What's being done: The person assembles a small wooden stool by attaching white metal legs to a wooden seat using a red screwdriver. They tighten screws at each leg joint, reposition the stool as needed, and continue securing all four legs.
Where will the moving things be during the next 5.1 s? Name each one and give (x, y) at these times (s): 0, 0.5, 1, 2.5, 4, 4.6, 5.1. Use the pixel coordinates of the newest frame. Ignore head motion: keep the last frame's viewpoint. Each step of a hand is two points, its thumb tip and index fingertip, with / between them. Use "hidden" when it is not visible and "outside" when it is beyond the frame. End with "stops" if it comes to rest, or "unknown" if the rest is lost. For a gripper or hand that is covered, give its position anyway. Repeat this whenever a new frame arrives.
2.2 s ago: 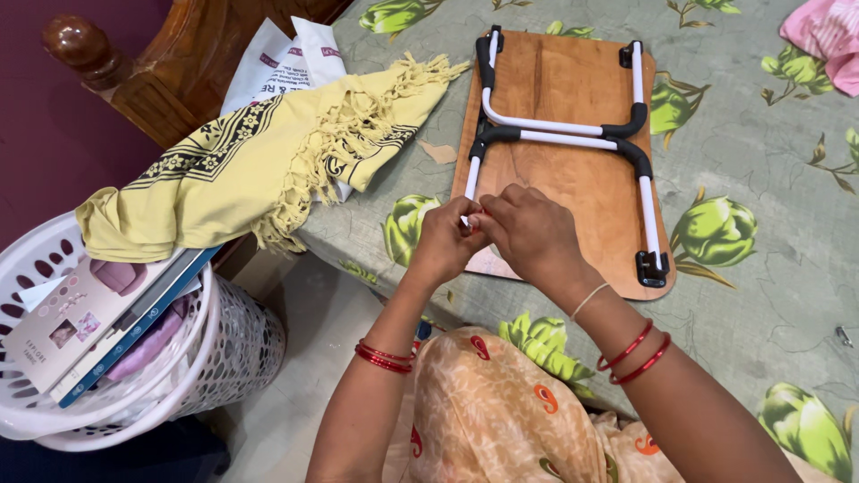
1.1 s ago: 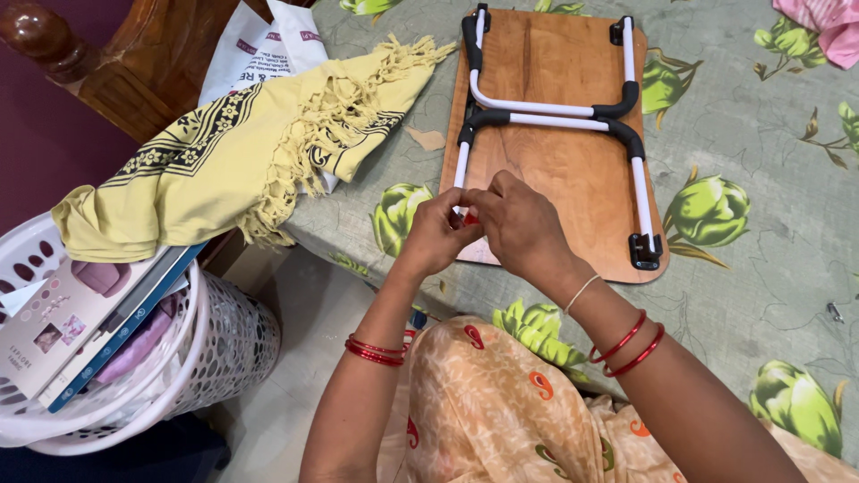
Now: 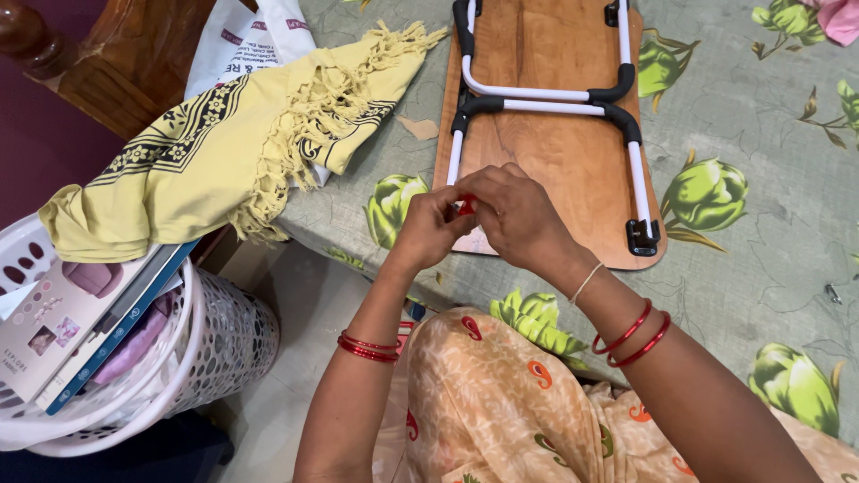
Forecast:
red screwdriver: (466, 205) (472, 207) (476, 203) (483, 204) (489, 205) stops
left hand: (475, 218)/(476, 203) (480, 223)/(481, 193) (479, 220)/(468, 202) (480, 224)/(478, 201) (488, 225)/(486, 203) (495, 221)/(497, 196) (492, 222)/(492, 196)
right hand: (481, 207)/(461, 193) (486, 205)/(470, 194) (468, 214)/(480, 200) (477, 210)/(482, 189) (487, 205)/(496, 186) (499, 197)/(514, 184) (497, 199)/(509, 185)

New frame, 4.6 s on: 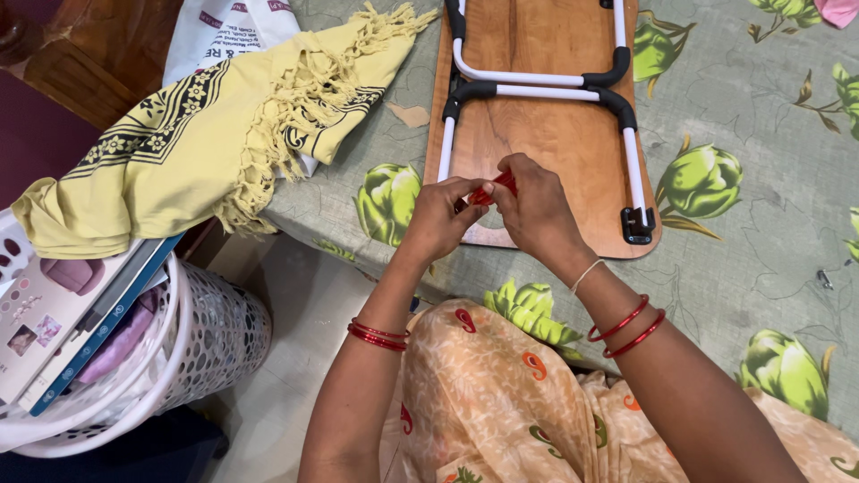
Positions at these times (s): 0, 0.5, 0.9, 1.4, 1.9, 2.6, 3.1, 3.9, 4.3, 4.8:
red screwdriver: (487, 190) (484, 192) (493, 193) (497, 199) (496, 201) (489, 198) (491, 205) (501, 201) (545, 214) (567, 225)
left hand: (486, 209)/(487, 183) (482, 211)/(482, 184) (415, 230)/(423, 221) (440, 234)/(445, 221) (438, 233)/(445, 222) (436, 234)/(445, 225) (437, 234)/(445, 224) (434, 232)/(441, 223) (438, 227)/(446, 216) (437, 234)/(439, 235)
right hand: (488, 185)/(504, 171) (487, 187)/(499, 173) (501, 182)/(514, 173) (508, 186)/(521, 180) (507, 186)/(521, 182) (502, 193)/(507, 174) (506, 194)/(513, 173) (521, 189)/(526, 182) (580, 200)/(580, 196) (606, 213)/(605, 211)

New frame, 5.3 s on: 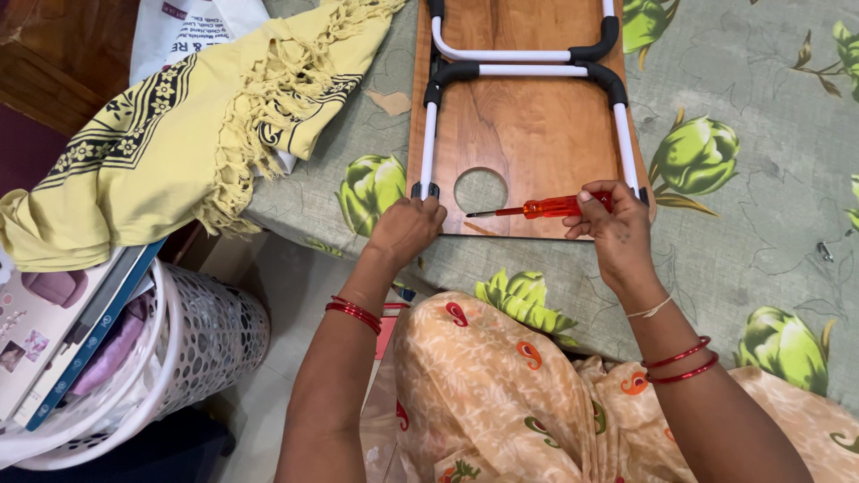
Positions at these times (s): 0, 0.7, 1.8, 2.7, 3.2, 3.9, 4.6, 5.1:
red screwdriver: (542, 208) (533, 210) (527, 208) (790, 323) (820, 336) (614, 249) (637, 244) (621, 262)
left hand: (435, 226)/(430, 220) (422, 221)/(418, 222) (423, 210)/(417, 219) (661, 295)/(661, 301) (726, 285)/(733, 284) (436, 194)/(427, 188) (467, 226)/(491, 234) (484, 233)/(501, 234)
right hand: (585, 194)/(583, 191) (572, 195)/(572, 193) (570, 194)/(570, 192) (844, 371)/(831, 369) outside/(850, 389) (670, 271)/(663, 270) (706, 240)/(713, 230) (665, 251)/(678, 233)

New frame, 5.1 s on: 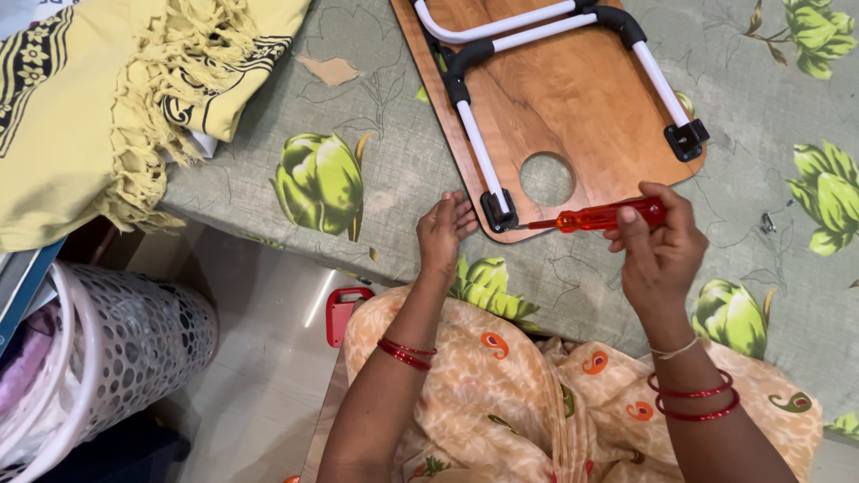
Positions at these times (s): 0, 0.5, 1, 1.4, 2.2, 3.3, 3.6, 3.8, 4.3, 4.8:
red screwdriver: (585, 220) (577, 218) (571, 212) (558, 201) (548, 207) (513, 201) (529, 189) (521, 185) stops
left hand: (447, 196)/(462, 195) (451, 194)/(466, 195) (452, 193)/(467, 194) (457, 197)/(467, 193) (474, 202)/(471, 186) (517, 209)/(514, 188) (515, 208)/(520, 187) (522, 202)/(518, 187) (523, 200)/(504, 185) (515, 199)/(518, 179)
right hand: (628, 208)/(639, 189) (615, 206)/(628, 188) (600, 198)/(619, 174) (576, 178)/(596, 150) (566, 202)/(570, 173) (529, 200)/(521, 188) (521, 200)/(522, 173) (512, 192)/(547, 182) (511, 187)/(541, 185) (517, 193)/(529, 178)

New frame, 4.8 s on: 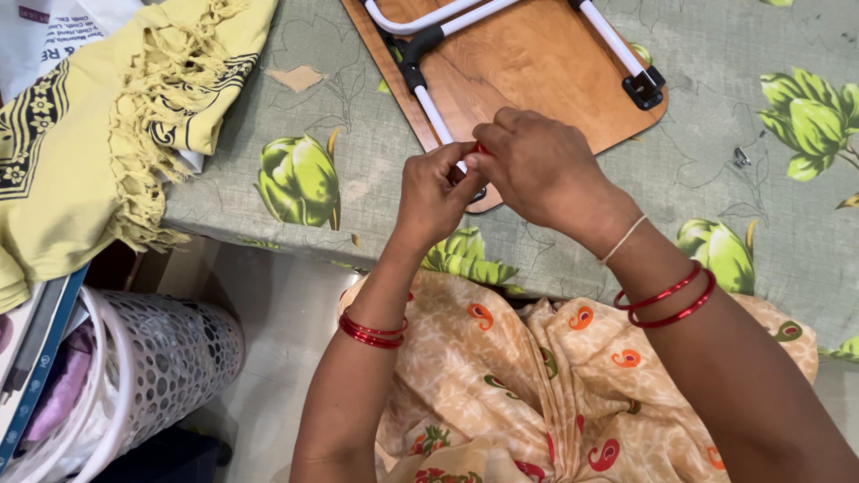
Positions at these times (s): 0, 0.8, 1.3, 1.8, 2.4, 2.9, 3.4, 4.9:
red screwdriver: (476, 157) (471, 173) (474, 174) (486, 160) (480, 167) (469, 179) (471, 169) (472, 162)
left hand: (481, 171)/(482, 151) (482, 179)/(484, 166) (485, 179)/(487, 157) (490, 174)/(482, 162) (490, 182)/(489, 168) (489, 188)/(484, 176) (492, 182)/(481, 168) (483, 180)/(479, 163)
right hand: (472, 162)/(484, 147) (481, 176)/(460, 151) (480, 170)/(483, 160) (475, 174)/(493, 154) (475, 174)/(471, 145) (491, 183)/(471, 165) (467, 174)/(483, 165) (473, 166)/(479, 143)

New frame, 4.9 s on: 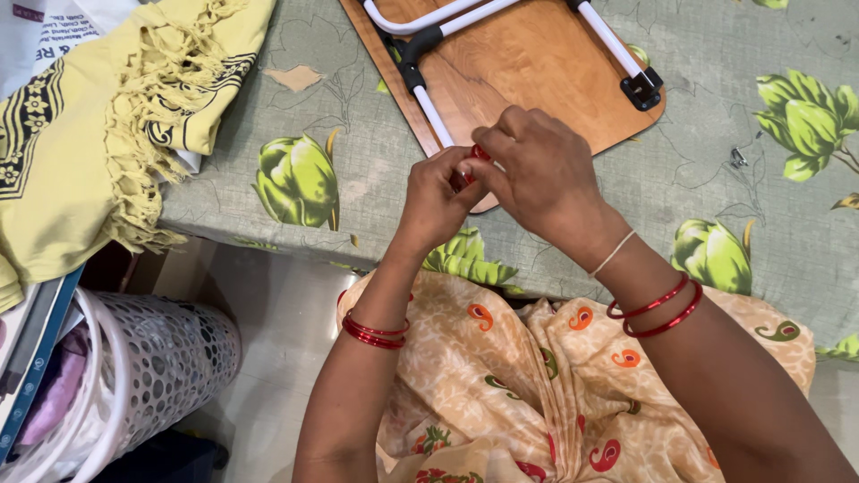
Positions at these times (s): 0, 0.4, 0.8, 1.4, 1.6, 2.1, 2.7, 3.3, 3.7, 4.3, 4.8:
red screwdriver: (474, 162) (472, 167) (476, 161) (474, 168) (476, 161) (473, 170) (468, 182) (472, 160) (473, 165) (474, 174) hidden
left hand: (484, 180)/(481, 163) (487, 180)/(483, 164) (491, 180)/(475, 171) (487, 180)/(485, 166) (491, 177)/(478, 166) (483, 183)/(479, 171) (493, 187)/(484, 157) (483, 181)/(475, 173) (475, 188)/(482, 162) (483, 188)/(469, 171) (480, 196)/(485, 181)
right hand: (475, 166)/(481, 143) (493, 164)/(468, 151) (469, 163)/(486, 145) (485, 172)/(463, 152) (473, 170)/(482, 141) (489, 168)/(463, 151) (463, 171)/(476, 157) (471, 171)/(468, 137) (487, 163)/(475, 141) (468, 167)/(488, 158) (472, 193)/(457, 175)

